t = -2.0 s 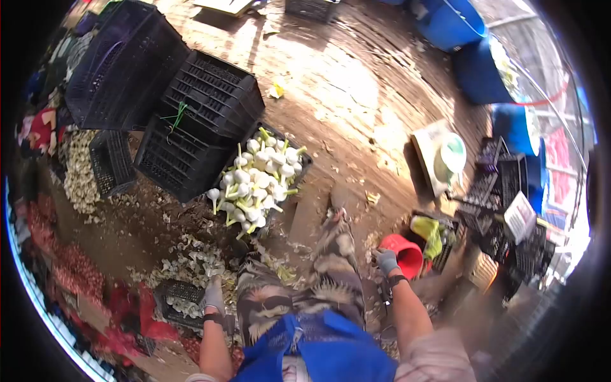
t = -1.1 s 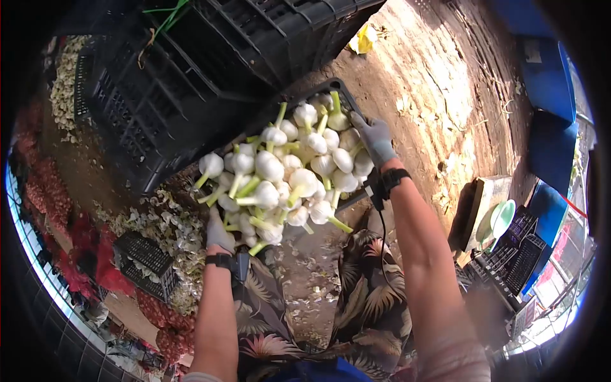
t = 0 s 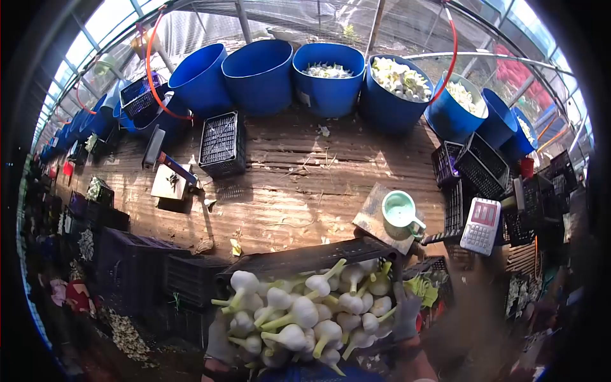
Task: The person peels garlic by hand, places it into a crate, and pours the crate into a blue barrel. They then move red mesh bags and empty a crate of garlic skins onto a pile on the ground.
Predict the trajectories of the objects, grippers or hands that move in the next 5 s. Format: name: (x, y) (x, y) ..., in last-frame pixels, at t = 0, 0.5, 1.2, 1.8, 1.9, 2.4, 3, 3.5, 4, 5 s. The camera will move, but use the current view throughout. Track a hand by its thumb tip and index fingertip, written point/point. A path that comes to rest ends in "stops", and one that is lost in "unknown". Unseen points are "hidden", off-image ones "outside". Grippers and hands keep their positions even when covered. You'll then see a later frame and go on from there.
black plastic garlic crate: (307, 304) (329, 200) (314, 97) (278, 47) (274, 43) (270, 29) (266, 35) (263, 39) (276, 39) (247, 118)
left hand: (219, 308)/(241, 306) (253, 153)/(258, 156) (268, 59)/(275, 67) (245, 33)/(248, 45) (239, 35)/(246, 43) (241, 16)/(243, 21) (233, 26)/(236, 30) (229, 30)/(232, 30) (237, 20)/(239, 24) (246, 53)/(244, 60)
right hand: (395, 286)/(392, 290) (404, 184)/(398, 189) (358, 62)/(355, 67) (277, 8)/(274, 13) (268, 3)/(266, 8) (254, 5)/(253, 8) (266, 5)/(271, 8) (265, 13)/(268, 13) (277, 8)/(278, 7) (249, 59)/(240, 61)

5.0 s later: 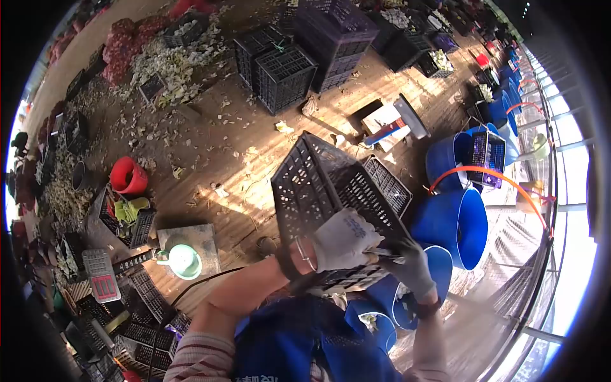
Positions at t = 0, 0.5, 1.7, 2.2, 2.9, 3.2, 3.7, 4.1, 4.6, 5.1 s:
black plastic garlic crate: (334, 210) (250, 185) (236, 100) stops
left hand: (376, 257)/(370, 246) (204, 141)/(199, 132) (288, 80)/(286, 65) (288, 83)/(289, 68) (296, 83)/(293, 76) (229, 129)/(226, 136) (189, 233)/(193, 240) (141, 189)/(142, 188) (123, 158)/(123, 160) (152, 56)/(153, 56)
right hand: (382, 260)/(389, 249) (261, 146)/(262, 149) (328, 155)/(328, 157) (336, 137)/(338, 136) (428, 246)/(431, 245) (365, 228)/(361, 234) (333, 96)/(336, 104) (223, 75)/(227, 81) (227, 58)/(232, 63) (221, 27)/(221, 30)

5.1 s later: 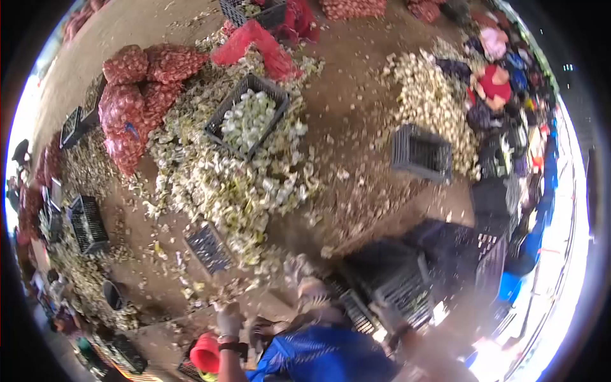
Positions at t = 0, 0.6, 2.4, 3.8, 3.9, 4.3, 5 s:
gray perforated garlic crate: (247, 117) (247, 117) (255, 69) outside outside outside outside
left hand: (237, 310)/(239, 307) (233, 203)/(232, 200) (227, 96)/(235, 110) outside outside outside outside
right hand: (372, 307)/(369, 306) (380, 134)/(377, 131) (269, 9)/(271, 12) outside outside outside outside

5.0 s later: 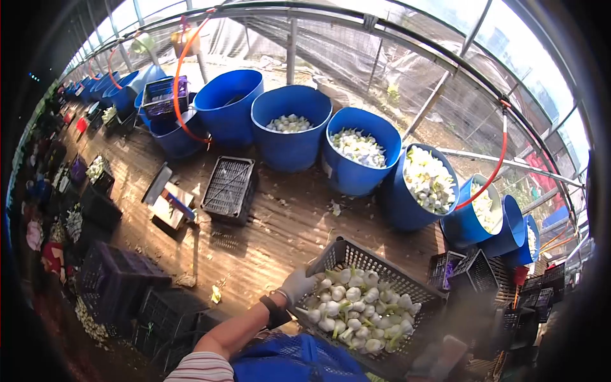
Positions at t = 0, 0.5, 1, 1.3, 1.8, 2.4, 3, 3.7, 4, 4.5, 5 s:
gray perforated garlic crate: (365, 308) (396, 216) (405, 164) (402, 158) (384, 149) (380, 122) (249, 226) (193, 350) (213, 350) stops
left hand: (325, 276)/(319, 273) (365, 142)/(360, 145) (376, 102)/(372, 109) (370, 92)/(368, 101) (354, 88)/(355, 92) (341, 98)/(343, 104) (262, 226)/(259, 234) (193, 355)/(184, 358) outside outside outside
right hand: (437, 339)/(437, 330) (462, 172)/(450, 174) (397, 94)/(395, 100) (411, 88)/(415, 90) (411, 92)/(412, 96) (388, 75)/(382, 81) (259, 164)/(261, 172) (173, 326)/(185, 332) (194, 341)/(200, 336) outside/(216, 374) outside

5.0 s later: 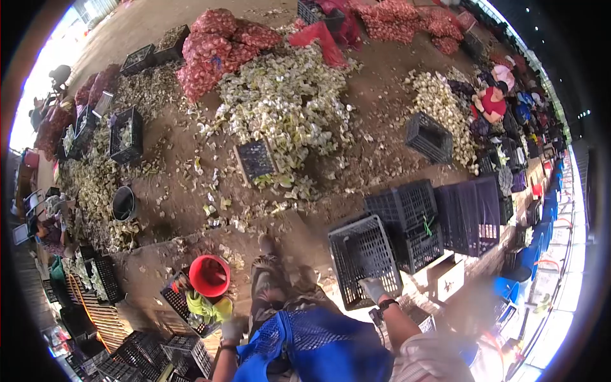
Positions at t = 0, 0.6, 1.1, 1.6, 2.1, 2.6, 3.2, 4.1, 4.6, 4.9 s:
empty red mesh bag: (319, 41) (319, 41) (319, 41) (319, 41) (319, 41) (319, 41) (326, 26) (339, 24) (331, 24) (332, 27)
left hand: (242, 319)/(243, 321) (214, 233)/(213, 225) (290, 141)/(288, 146) (307, 90)/(302, 95) (355, 38)/(350, 40) (330, 25)/(319, 22) (329, 12)/(327, 15) (352, 10)/(352, 11) (340, 6)/(334, 9) (343, 9)/(338, 12)
right hand: (358, 280)/(359, 282) (347, 212)/(346, 212) (400, 170)/(398, 172) (406, 126)/(405, 126) (418, 84)/(419, 88) (375, 18)/(375, 21) (338, 1)/(338, 2) outside outside outside

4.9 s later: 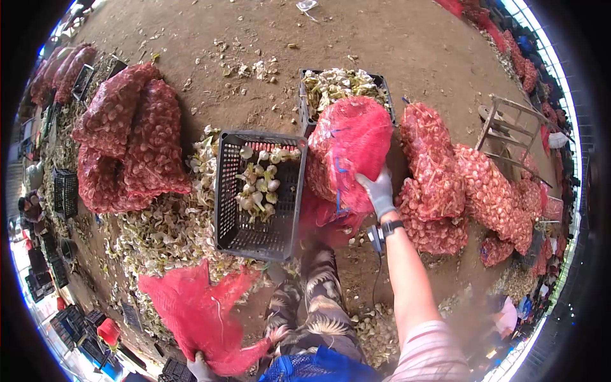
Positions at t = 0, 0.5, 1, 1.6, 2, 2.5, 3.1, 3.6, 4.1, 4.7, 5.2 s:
dark crate with a few garlic bulbs: (260, 195) (260, 195) (260, 195) (260, 195) (260, 195) (260, 195) (261, 127) (238, 84) stops
empty red mesh bag: (202, 313) (283, 277) (270, 287) (273, 289) (278, 291) (276, 305) (269, 326) (267, 314) (227, 258) (215, 239) (203, 256)
part-filled red mesh bag with blue drawstring: (349, 153) (351, 170) (389, 230) (462, 146) (445, 82) (393, 90) stops
left hand: (197, 353)/(189, 343) (303, 287)/(305, 286) (264, 308)/(265, 301) (267, 315)/(270, 312) (272, 316)/(274, 314) (283, 348)/(284, 347) (280, 378)/(280, 374) (257, 338)/(256, 332) (227, 264)/(229, 264) (211, 231)/(214, 231) (188, 255)/(190, 255)
right hand: (356, 176)/(376, 156) (357, 188)/(363, 180) (406, 235)/(409, 227) (507, 136)/(499, 132) (471, 88)/(471, 87) (300, 199)/(313, 192) (268, 138)/(267, 132) (229, 133)/(231, 137) (276, 154)/(278, 155) (221, 138)/(220, 136) (205, 192)/(209, 182)

